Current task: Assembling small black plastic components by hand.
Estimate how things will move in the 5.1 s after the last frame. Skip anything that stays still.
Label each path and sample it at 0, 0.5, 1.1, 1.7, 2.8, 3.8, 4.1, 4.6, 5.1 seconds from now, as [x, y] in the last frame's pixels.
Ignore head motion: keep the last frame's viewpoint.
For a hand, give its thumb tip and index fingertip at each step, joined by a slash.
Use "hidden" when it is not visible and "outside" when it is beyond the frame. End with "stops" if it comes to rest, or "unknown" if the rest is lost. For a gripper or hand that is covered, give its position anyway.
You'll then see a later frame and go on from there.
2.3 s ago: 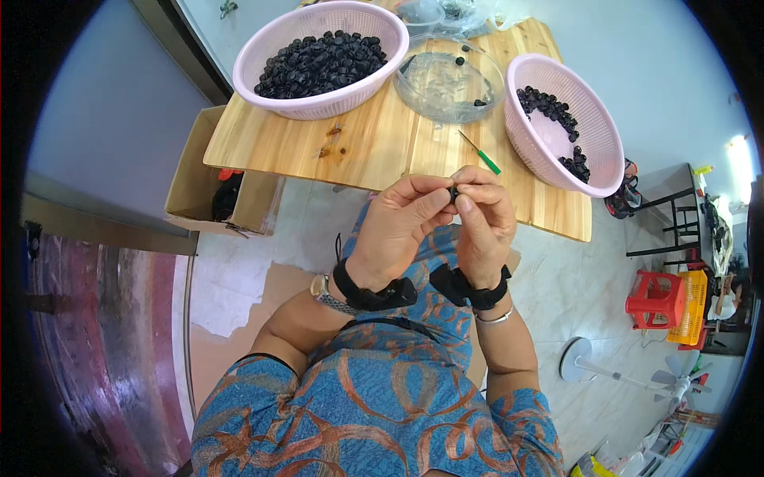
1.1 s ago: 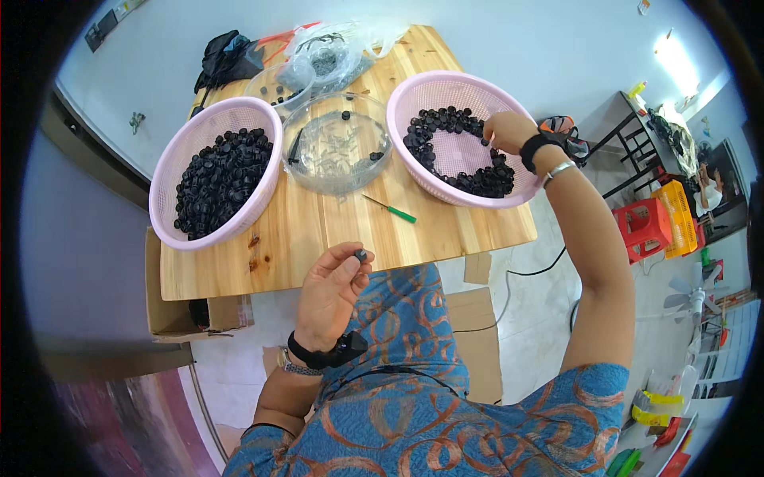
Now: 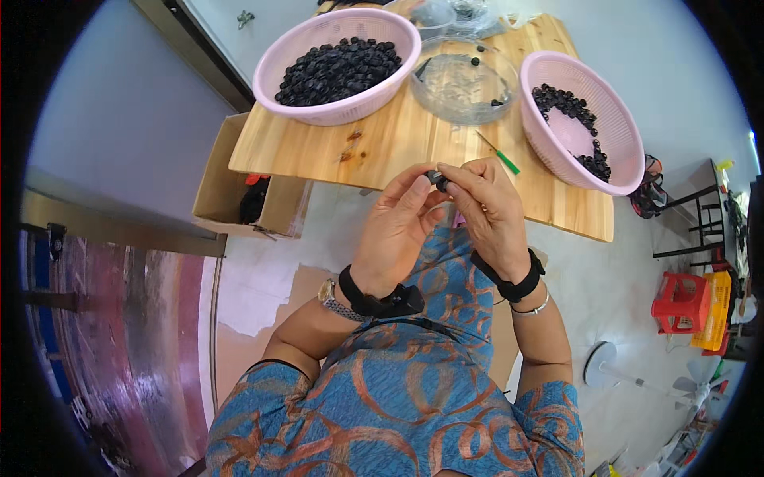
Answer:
small black plastic insert: [432, 176] [435, 192] [447, 205] [477, 203] [461, 214] [466, 220] [471, 217] [521, 222] [539, 222]
round black plastic cap: [443, 185] [436, 206] [437, 201] [439, 196] [442, 200] [456, 212] stops
left hand: [419, 183]/[431, 168] [416, 195]/[436, 180] [426, 209]/[445, 195] [426, 202]/[438, 180] [428, 207]/[438, 185] [442, 219]/[452, 199] stops
right hand: [452, 194]/[446, 174] [443, 210]/[448, 186] [446, 220]/[454, 197] [477, 216]/[483, 191] [460, 225]/[469, 209] [465, 233]/[477, 216] [475, 229]/[480, 216] [525, 228]/[521, 211] [543, 233]/[538, 214]

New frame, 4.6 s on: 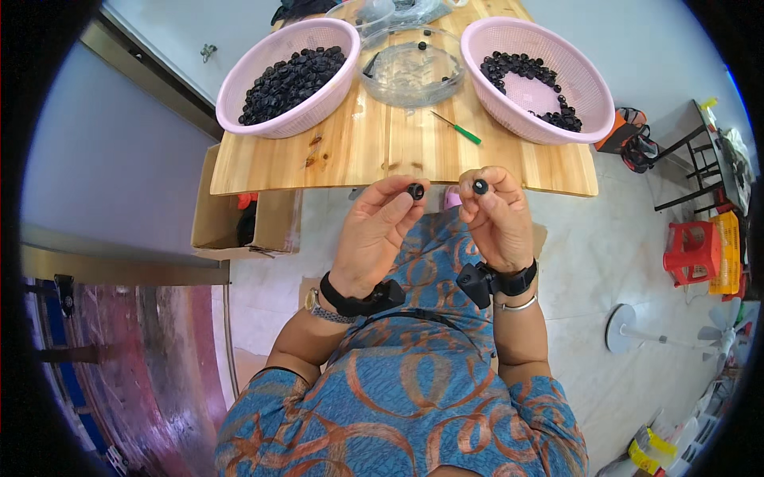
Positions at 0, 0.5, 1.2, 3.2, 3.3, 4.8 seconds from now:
small black plastic insert: [480, 187] [499, 183] [420, 202] [427, 222] [426, 221] hidden
round black plastic cap: [415, 191] [416, 193] [410, 193] [420, 225] [419, 225] hidden
left hand: [401, 197]/[408, 181] [402, 199]/[407, 182] [394, 201]/[401, 178] [409, 229]/[418, 217] [408, 228]/[417, 217] [287, 20]/[295, 10]
right hand: [485, 192]/[477, 176] [505, 194]/[496, 175] [426, 215]/[430, 197] [430, 240]/[444, 216] [429, 238]/[444, 215] [468, 221]/[466, 193]

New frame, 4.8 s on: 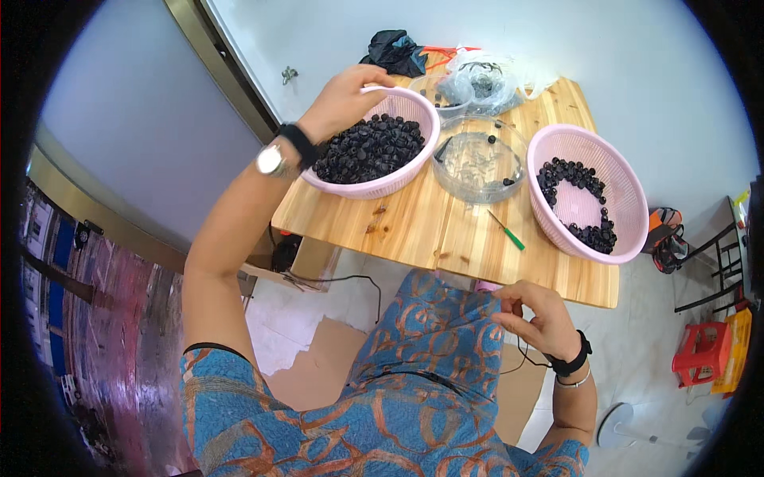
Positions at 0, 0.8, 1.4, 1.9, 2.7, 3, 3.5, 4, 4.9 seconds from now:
small black plastic insert: hidden hidden hidden [447, 291] [409, 276] [408, 262] [404, 242] [403, 214] [435, 228]
left hand: [380, 91]/[390, 83] [440, 118]/[444, 116] [454, 100]/[460, 97] [440, 298]/[456, 292] [400, 274]/[413, 268] [399, 263]/[409, 254] [398, 248]/[401, 234] [393, 220]/[398, 208] [421, 234]/[430, 218]
right hand: [496, 320]/[501, 296] [503, 326]/[505, 309] [521, 304]/[526, 287] [605, 217]/[607, 210] [544, 121]/[546, 119] [482, 144]/[485, 136] [476, 157]/[475, 149] [451, 128]/[447, 125] [466, 229]/[464, 218]

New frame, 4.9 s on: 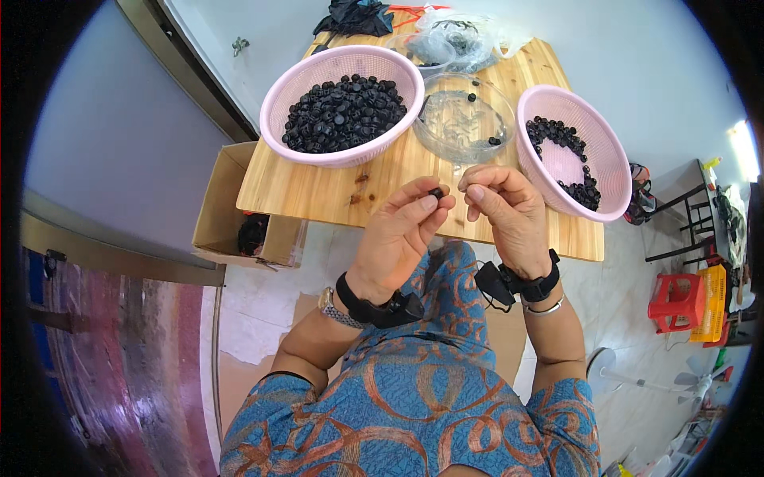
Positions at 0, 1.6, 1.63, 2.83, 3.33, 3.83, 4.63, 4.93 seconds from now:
small black plastic insert: [437, 193] [451, 214] [449, 213] [453, 188] [468, 219] [475, 223] [490, 237] [495, 234]
round black plastic cap: hidden hidden hidden [470, 197] [470, 232] hidden hidden [483, 235]
tiny metal spring: [461, 188] [453, 212] [451, 211] [454, 184] [469, 215] [475, 221] [490, 236] [497, 233]
left hand: [423, 201]/[430, 183] [440, 219]/[451, 204] [439, 218]/[448, 204] [441, 195]/[450, 180] [449, 220]/[465, 206] [460, 229]/[476, 214] [477, 244]/[481, 228] [474, 242]/[478, 226]
right hand: [476, 194]/[471, 181] [513, 210]/[513, 192] [532, 195]/[533, 180] [478, 210]/[484, 179] [475, 235]/[483, 209] [475, 240]/[483, 218] [485, 249]/[491, 230] [490, 246]/[499, 228]

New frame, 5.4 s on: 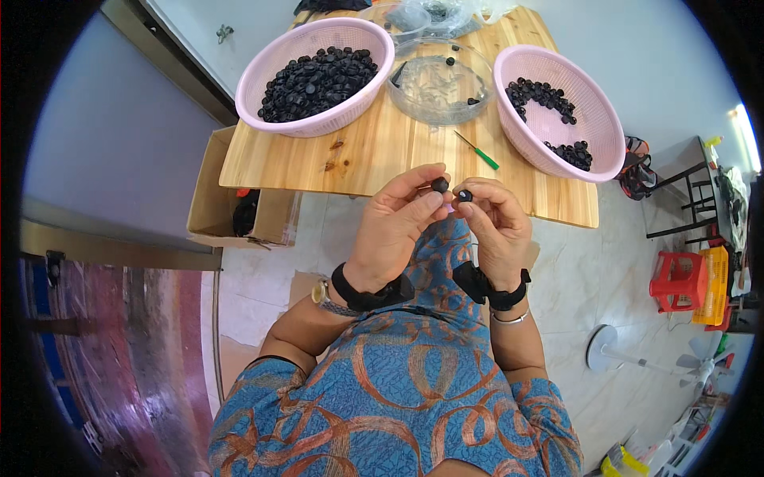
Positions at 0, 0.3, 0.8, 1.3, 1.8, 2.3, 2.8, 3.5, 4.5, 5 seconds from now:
small black plastic insert: [464, 196] [461, 196] [450, 191] [447, 191] [452, 192] [455, 194] [457, 209] hidden [461, 222] [458, 214]
round black plastic cap: [439, 185] [434, 185] [429, 180] [435, 185] [439, 185] [445, 190] [450, 209] [447, 208] [455, 221] [452, 214]
left hand: [432, 198]/[439, 168] [419, 190]/[434, 171] [414, 188]/[423, 173] [421, 193]/[431, 174] [425, 193]/[434, 174] [430, 196]/[438, 179] [431, 207]/[443, 196] [428, 208]/[440, 200] [441, 215]/[467, 212] [430, 208]/[459, 210]
right hand: [463, 210]/[470, 187] [462, 212]/[467, 191] [449, 202]/[457, 185] [449, 200]/[457, 184] [453, 202]/[463, 187] [458, 208]/[470, 198] [454, 226]/[467, 199] [448, 224]/[472, 208] [456, 239]/[461, 206] [454, 229]/[457, 202]

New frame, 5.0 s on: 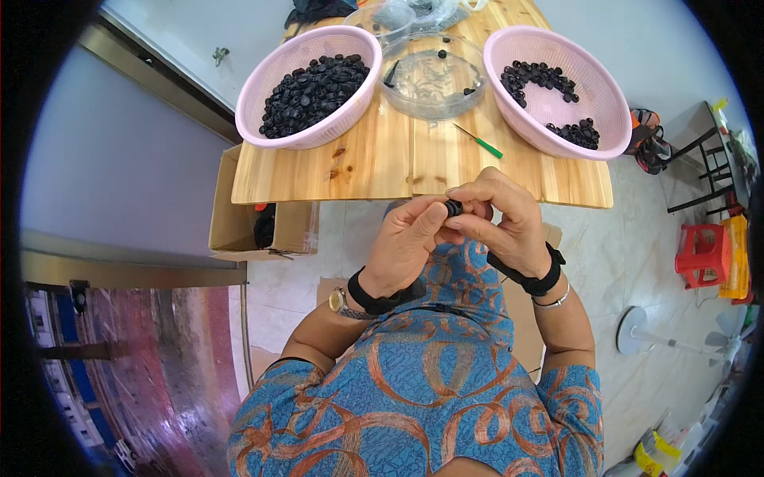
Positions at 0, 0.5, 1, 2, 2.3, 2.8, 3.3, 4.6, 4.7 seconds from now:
small black plastic insert: [458, 207] [449, 201] [436, 183] hidden hidden hidden hidden hidden hidden
round black plastic cap: [452, 209] [443, 202] [431, 187] hidden hidden hidden hidden hidden hidden
left hand: [429, 205]/[460, 204] [430, 204]/[453, 201] [421, 194]/[437, 176] [346, 16]/[349, 13] [368, 39]/[371, 34] [375, 41]/[379, 33] [382, 13]/[388, 11] [398, 128]/[406, 115] [398, 127]/[406, 113]
right hand: [455, 224]/[454, 196] [452, 217]/[449, 192] [457, 202]/[453, 178] [470, 195]/[470, 184] [480, 200]/[480, 190] [480, 193]/[479, 184] [447, 101]/[449, 95] [428, 76]/[420, 74] [426, 74]/[419, 73]

